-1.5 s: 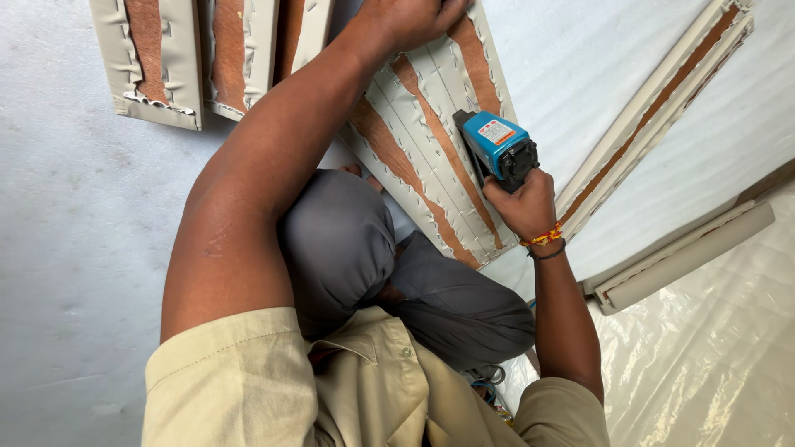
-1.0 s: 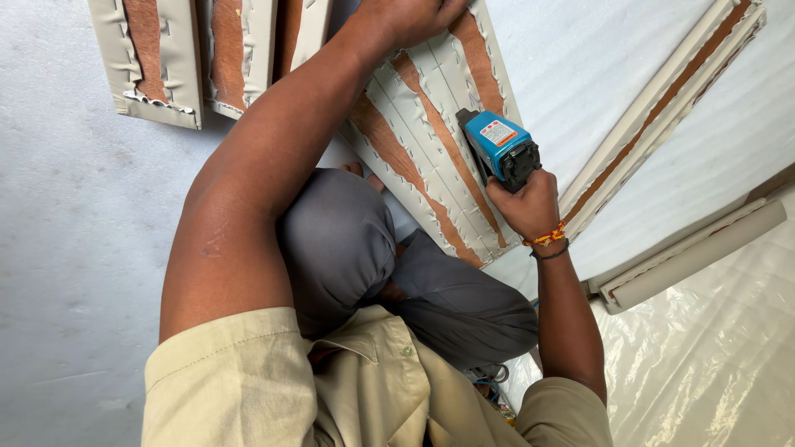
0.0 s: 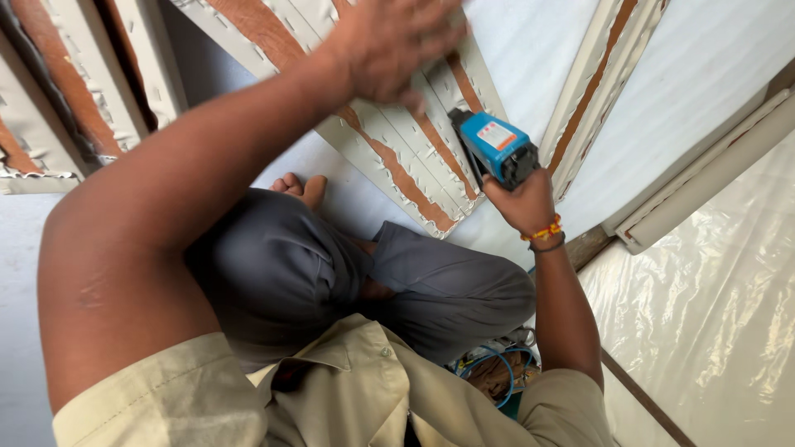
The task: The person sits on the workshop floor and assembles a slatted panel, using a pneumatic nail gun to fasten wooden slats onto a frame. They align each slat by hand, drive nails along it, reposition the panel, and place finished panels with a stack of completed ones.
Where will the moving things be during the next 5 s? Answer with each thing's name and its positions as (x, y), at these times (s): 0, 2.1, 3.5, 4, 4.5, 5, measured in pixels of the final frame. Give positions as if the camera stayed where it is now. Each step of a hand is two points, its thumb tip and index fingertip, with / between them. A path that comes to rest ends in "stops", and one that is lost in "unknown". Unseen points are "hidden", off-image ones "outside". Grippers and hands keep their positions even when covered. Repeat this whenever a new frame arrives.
blue pneumatic nail gun: (496, 148) (514, 177) (536, 213) (541, 219) (546, 256) (533, 255)
beige and brown slatted panel: (379, 106) hidden hidden hidden (420, 118) (405, 91)
right hand: (487, 179)/(495, 175) (508, 204)/(514, 202) (531, 233)/(537, 223) (534, 239)/(544, 221) (540, 276)/(555, 262) (517, 267)/(528, 257)

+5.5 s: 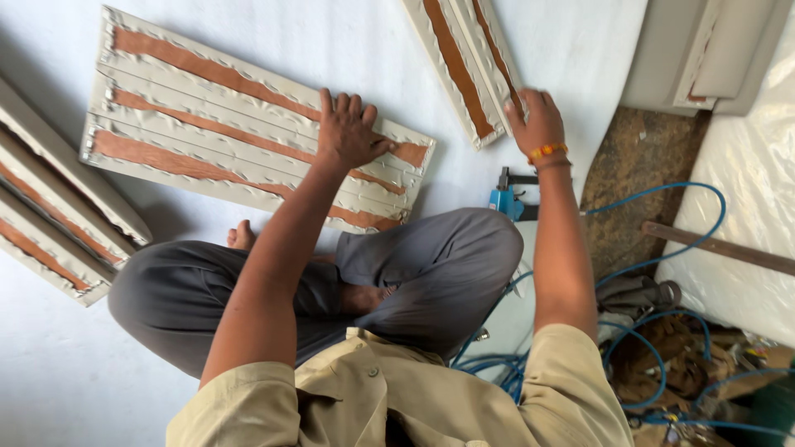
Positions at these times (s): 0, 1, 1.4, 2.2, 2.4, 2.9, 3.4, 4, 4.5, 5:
beige and brown slatted panel: (255, 139) (250, 133) (249, 140) (270, 155) (272, 158) (270, 160) (262, 155) (257, 151) (257, 154) (265, 147)
beige slat with wide brown stripe: (450, 56) outside outside (286, 46) (279, 48) (271, 61) (269, 60) stops
left hand: (393, 146)/(363, 111) (294, 173)/(279, 151) (119, 29)/(86, 10) (110, 51)/(108, 48) (112, 74)/(108, 69) (101, 65)/(115, 76) (99, 68)/(120, 73) (101, 71)/(111, 70) (97, 73)/(89, 63) (273, 27)/(262, 30)
right hand: (507, 108)/(520, 94) (418, 67)/(445, 41) (409, 80)/(421, 50) (316, 94)/(323, 28) (312, 95)/(315, 31) (286, 58)/(306, 45) (281, 46)/(297, 43) (282, 47)/(300, 42) (276, 48)/(293, 44) (282, 46)/(293, 35)

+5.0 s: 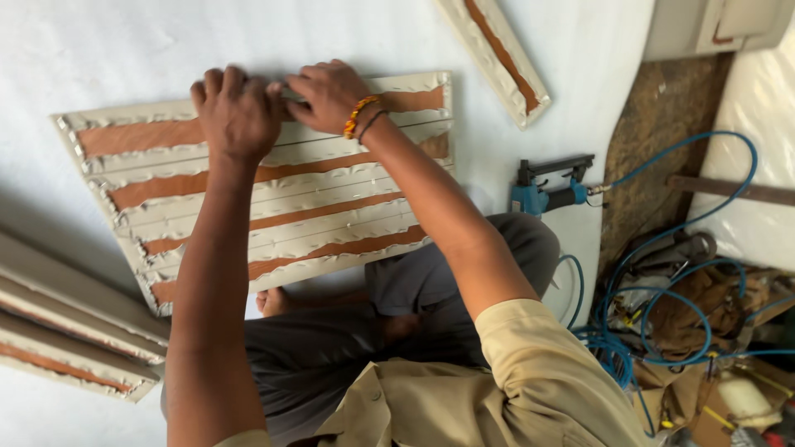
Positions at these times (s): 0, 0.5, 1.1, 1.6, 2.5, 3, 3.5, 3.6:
beige and brown slatted panel: (292, 217) (318, 203) (330, 203) stops
beige slat with wide brown stripe: (267, 118) (295, 109) (307, 107) (307, 104) (305, 110) (304, 107) (296, 112) (296, 112)
left hand: (270, 83)/(257, 88) (285, 90)/(260, 108) (287, 92)/(265, 108) (293, 94)/(268, 107) (387, 103)/(339, 95) (388, 107)/(341, 97) (384, 111)/(342, 98) (383, 113)/(342, 100)
right hand: (285, 102)/(294, 87) (450, 93)/(459, 93) (456, 118)/(454, 122) (456, 116)/(454, 119) (467, 115)/(459, 116) (467, 116)/(460, 113) (536, 146)/(545, 141) (553, 178)/(568, 163)

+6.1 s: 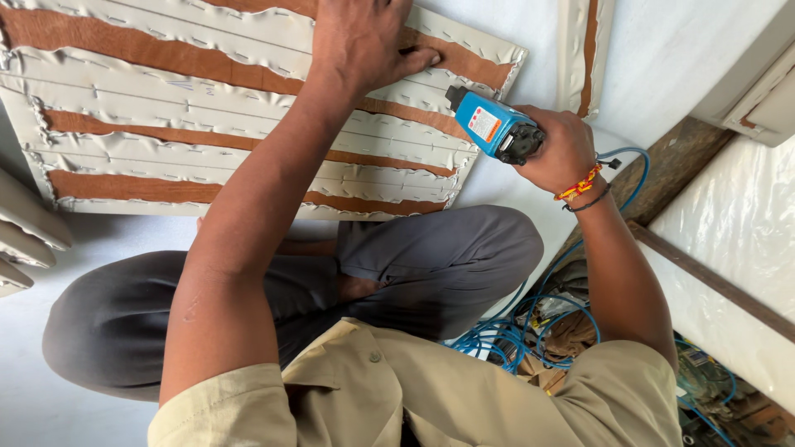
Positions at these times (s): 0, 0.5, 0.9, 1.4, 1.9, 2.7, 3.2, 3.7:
blue pneumatic nail gun: (494, 127) (489, 120) (507, 122) (450, 101) (445, 100) (448, 103) (231, 11) outside
beige and brown slatted panel: hidden hidden hidden (230, 136) (229, 135) (219, 134) (213, 133) (196, 138)
beige slat with wide brown stripe: hidden hidden hidden (307, 3) (319, 3) outside outside outside
right hand: (506, 145)/(508, 113) (498, 142)/(502, 106) (504, 145)/(514, 117) (435, 137)/(458, 107) (432, 134)/(456, 106) (435, 153)/(447, 125) (222, 89)/(235, 56) (114, 34)/(126, 4)

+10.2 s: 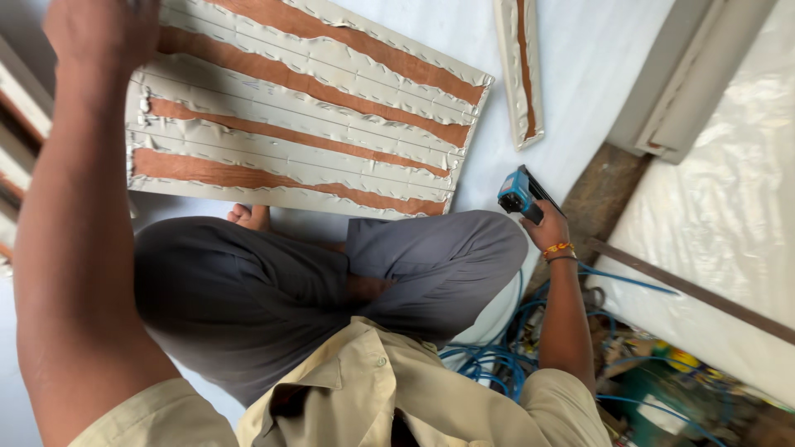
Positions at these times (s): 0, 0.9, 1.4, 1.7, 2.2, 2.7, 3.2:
blue pneumatic nail gun: (524, 195) (565, 231) (565, 231) hidden hidden hidden hidden
beige and brown slatted panel: (298, 124) (353, 139) (357, 120) (349, 104) (331, 93) (301, 86) (299, 76)
beige slat with wide brown stripe: (325, 34) (380, 68) (382, 47) (371, 23) (354, 17) (316, 3) outside
beige slat with narrow brown stripe: (522, 52) (522, 52) outside outside outside outside outside
left hand: (146, 1)/outside (371, 239)/(352, 203) outside outside outside outside outside
right hand: (521, 220)/(534, 203) (528, 164)/(536, 151) (531, 52)/(556, 44) (512, 27)/(539, 27) outside outside outside

